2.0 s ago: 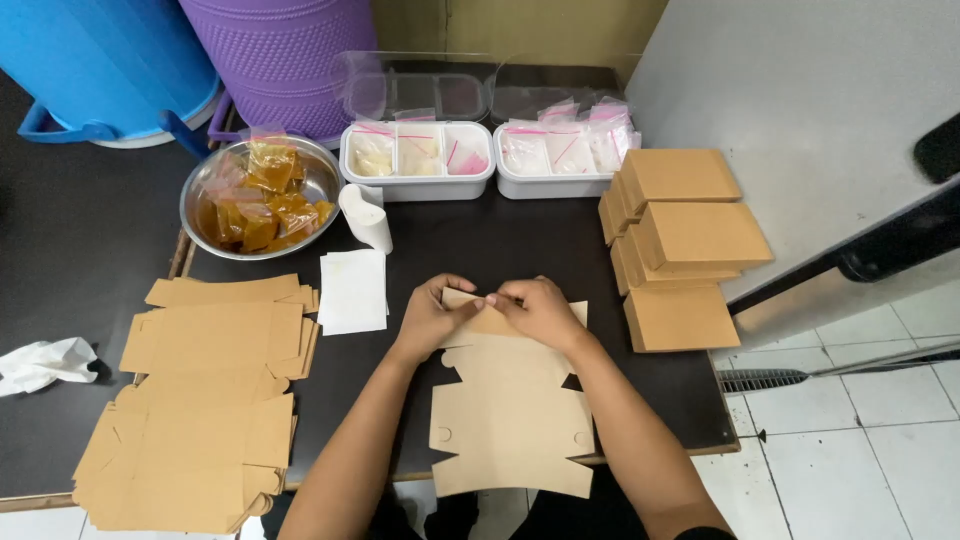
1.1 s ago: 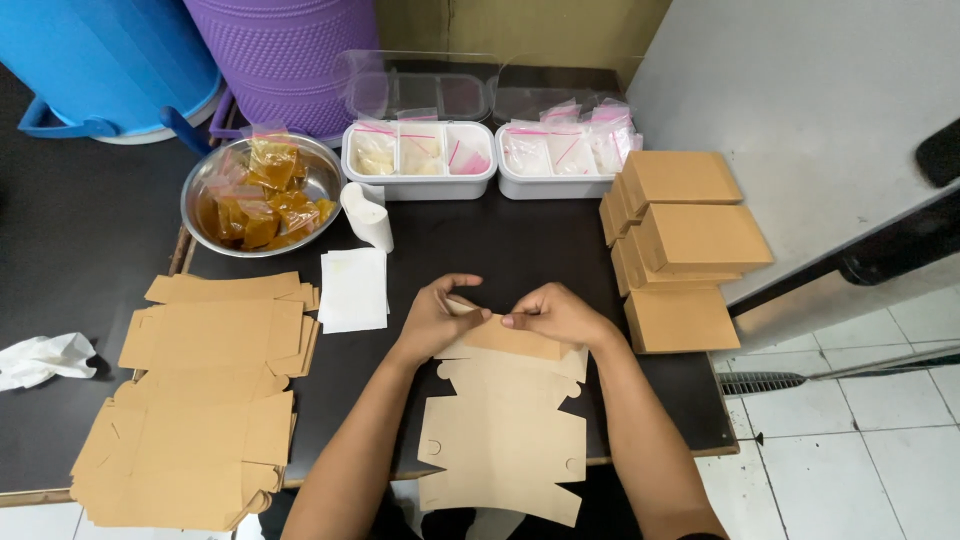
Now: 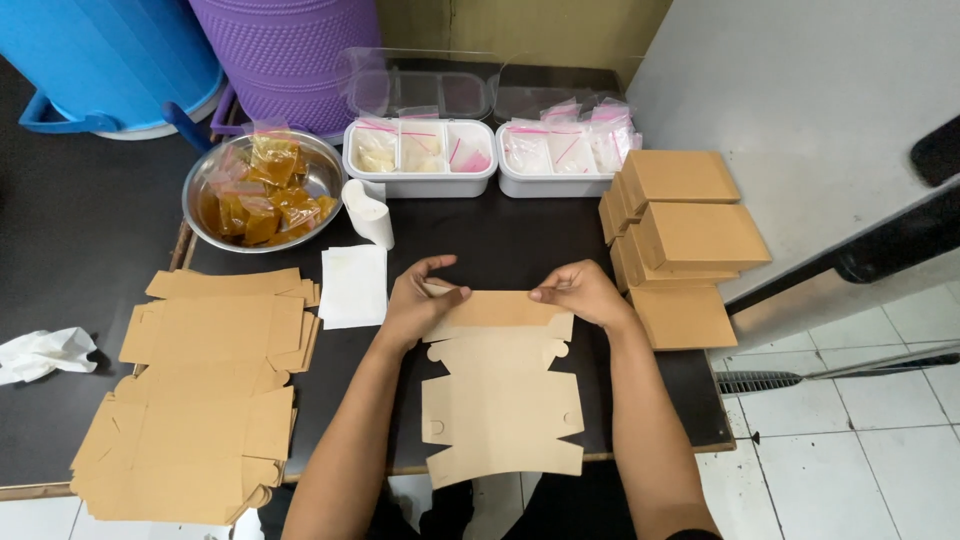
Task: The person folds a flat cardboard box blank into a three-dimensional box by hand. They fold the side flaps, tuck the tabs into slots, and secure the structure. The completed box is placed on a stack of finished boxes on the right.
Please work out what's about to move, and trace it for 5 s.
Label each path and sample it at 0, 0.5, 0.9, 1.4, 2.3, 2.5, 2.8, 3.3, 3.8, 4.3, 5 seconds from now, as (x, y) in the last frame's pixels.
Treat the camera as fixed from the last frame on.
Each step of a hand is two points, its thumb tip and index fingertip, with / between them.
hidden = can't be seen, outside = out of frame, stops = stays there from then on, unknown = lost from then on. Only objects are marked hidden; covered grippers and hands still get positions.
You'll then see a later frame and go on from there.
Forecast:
flat brown cardboard box blank: (501, 384) (501, 391) (506, 395) (503, 394) (477, 402) (475, 398) (491, 381) (488, 358) (501, 316) (481, 296) (488, 333)
left hand: (467, 295)/(453, 262) (472, 303)/(461, 264) (477, 303)/(472, 268) (477, 302)/(468, 266) (492, 307)/(489, 311) (492, 302)/(484, 309) (457, 278)/(450, 293) (420, 258)/(427, 280) (464, 290)/(434, 251) (436, 265)/(427, 250) (467, 307)/(460, 267)
right hand: (530, 295)/(535, 294) (522, 304)/(521, 297) (494, 304)/(491, 307) (501, 303)/(497, 307) (507, 311)/(507, 310) (504, 310)/(502, 307) (531, 294)/(531, 293) (503, 323)/(494, 273) (562, 251)/(544, 242) (515, 302)/(508, 296) (534, 300)/(531, 299)

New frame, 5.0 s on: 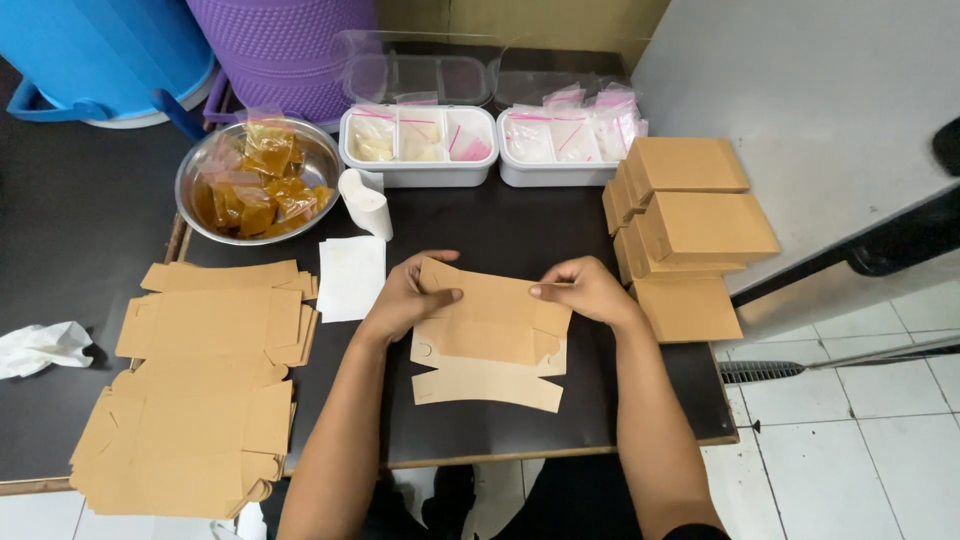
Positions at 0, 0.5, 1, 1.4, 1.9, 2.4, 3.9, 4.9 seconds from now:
flat brown cardboard box blank: (490, 327) (491, 341) (510, 343) (511, 352) (513, 358) (499, 357) (496, 351) (504, 355)
left hand: (469, 301)/(461, 259) (476, 302)/(469, 271) (493, 301)/(485, 268) (485, 300)/(478, 271) (482, 303)/(476, 271) (474, 296)/(465, 259) (473, 295)/(464, 258) (481, 299)/(470, 258)
right hand: (537, 293)/(534, 291) (533, 308)/(535, 310) (504, 284)/(510, 290) (496, 297)/(496, 297) (504, 304)/(506, 310) (514, 309)/(520, 314) (530, 304)/(531, 306) (503, 302)/(503, 305)

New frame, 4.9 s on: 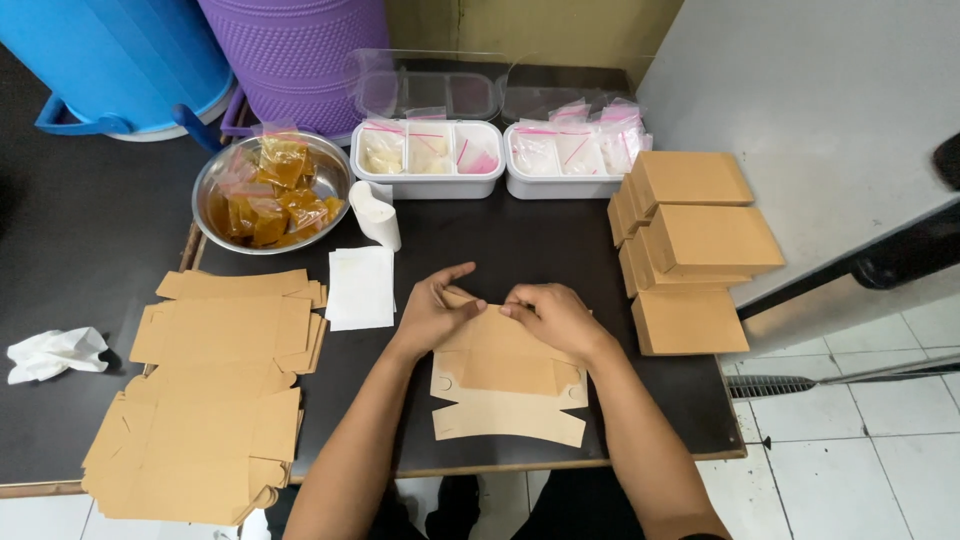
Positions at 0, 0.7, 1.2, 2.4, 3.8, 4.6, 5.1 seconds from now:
flat brown cardboard box blank: (509, 364) (488, 351) (469, 300) (466, 277) (491, 345) (521, 379) (528, 387)
left hand: (486, 309)/(475, 268) (459, 298)/(446, 258) (417, 267)/(407, 246) (411, 262)/(423, 259) (478, 313)/(464, 306) (491, 325)/(493, 322) (489, 328)/(492, 336)
right hand: (508, 311)/(507, 315) (536, 299)/(533, 301) (538, 313)/(531, 236) (523, 289)/(512, 285) (521, 317)/(521, 314) (511, 324)/(511, 325) (516, 329)/(517, 331)

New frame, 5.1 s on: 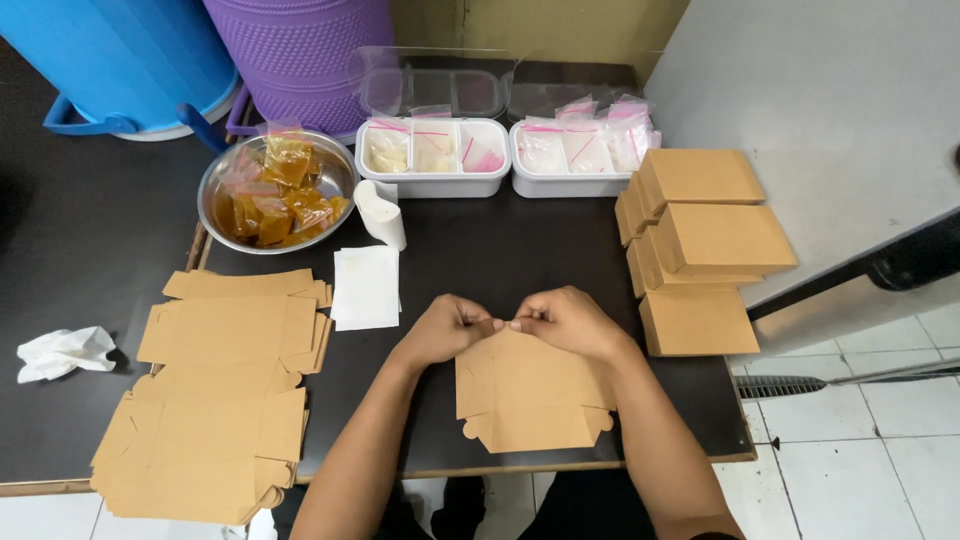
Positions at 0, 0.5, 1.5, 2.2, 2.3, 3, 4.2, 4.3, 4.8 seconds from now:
flat brown cardboard box blank: (533, 387) (526, 392) (495, 404) (509, 394) (520, 386) (516, 298) (486, 279) (486, 301) (507, 341)
left hand: (493, 327)/(496, 336) (499, 335)/(503, 340) (480, 347)/(486, 354) (497, 338)/(502, 346) (491, 335)/(496, 341) (438, 261)/(463, 261) (431, 266)/(435, 241) (443, 276)/(450, 254) (405, 256)/(468, 264)
right hand: (520, 328)/(521, 330) (527, 332)/(529, 338) (527, 332)/(532, 340) (529, 322)/(534, 327) (541, 313)/(546, 319) (574, 255)/(573, 262) (541, 276)/(538, 259) (549, 274)/(548, 242) (557, 283)/(564, 247)

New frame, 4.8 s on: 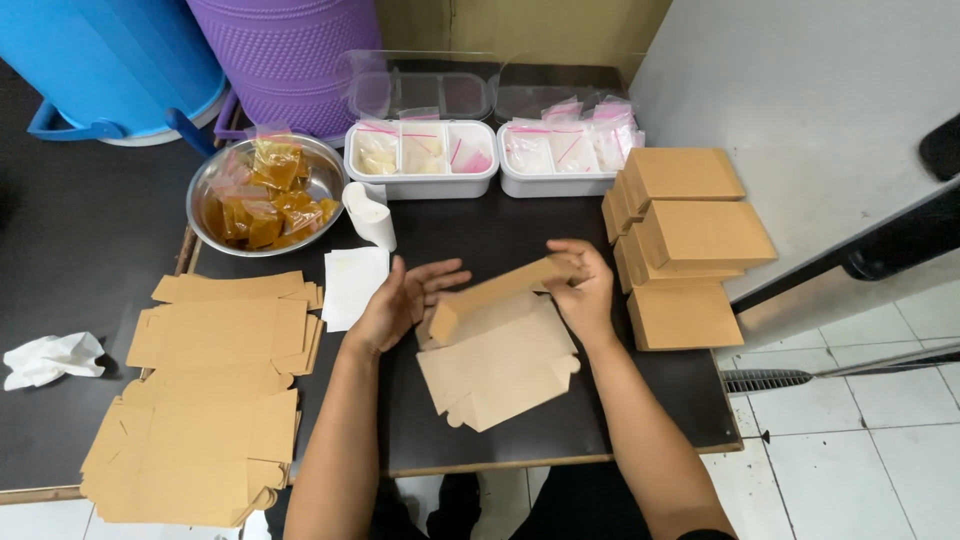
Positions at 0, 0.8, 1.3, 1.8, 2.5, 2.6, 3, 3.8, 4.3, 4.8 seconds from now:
flat brown cardboard box blank: (497, 337) (486, 345) (478, 349) (493, 355) (476, 326) (476, 324) (480, 323) (488, 316) (496, 311) (495, 311)
left hand: (395, 255)/(458, 263) (415, 261)/(431, 241) (462, 282)/(458, 267) (472, 294)/(479, 289) (494, 292)/(497, 282) (490, 289)/(493, 284) (472, 283)/(479, 282) (471, 286)/(479, 282) (444, 278)/(453, 277) (437, 285)/(439, 243)
right hand: (546, 280)/(552, 245) (544, 275)/(539, 267) (521, 275)/(517, 239) (489, 297)/(489, 298) (502, 285)/(501, 284) (497, 285)/(495, 282) (504, 286)/(500, 283) (486, 289)/(482, 285) (537, 262)/(538, 261) (558, 253)/(556, 253)

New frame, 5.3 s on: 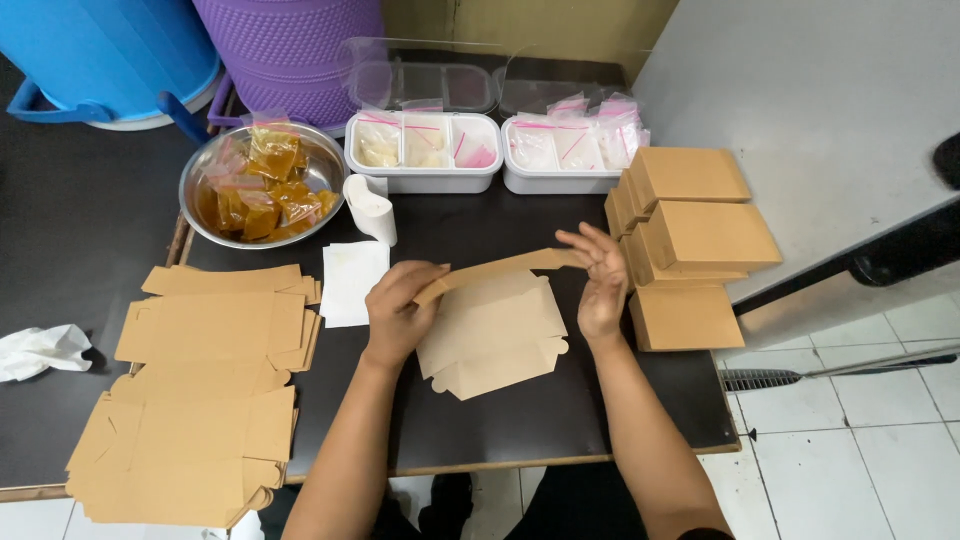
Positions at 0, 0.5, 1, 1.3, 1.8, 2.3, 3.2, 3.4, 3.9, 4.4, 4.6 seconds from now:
flat brown cardboard box blank: (492, 320) (491, 311) (482, 332) (487, 339) (490, 336) (489, 336) (492, 331) (494, 337) stops
left hand: (449, 277)/(449, 268) (447, 235)/(440, 246) (449, 250)/(443, 254) (458, 251)/(452, 255) (450, 259)/(442, 271) (456, 256)/(449, 264) (423, 241)/(436, 238) (448, 253)/(450, 241) (451, 248)/(451, 245) (458, 256)/(455, 253) (461, 258)/(459, 253)
right hand: (626, 277)/(581, 226) (560, 207)/(527, 217) (546, 238)/(533, 231) (533, 244)/(535, 248) (523, 245)/(526, 238) (520, 241)/(526, 239) (523, 243)/(528, 242) (520, 245)/(525, 244) (513, 251)/(520, 250) (520, 248)/(526, 247) (522, 248)/(528, 247)

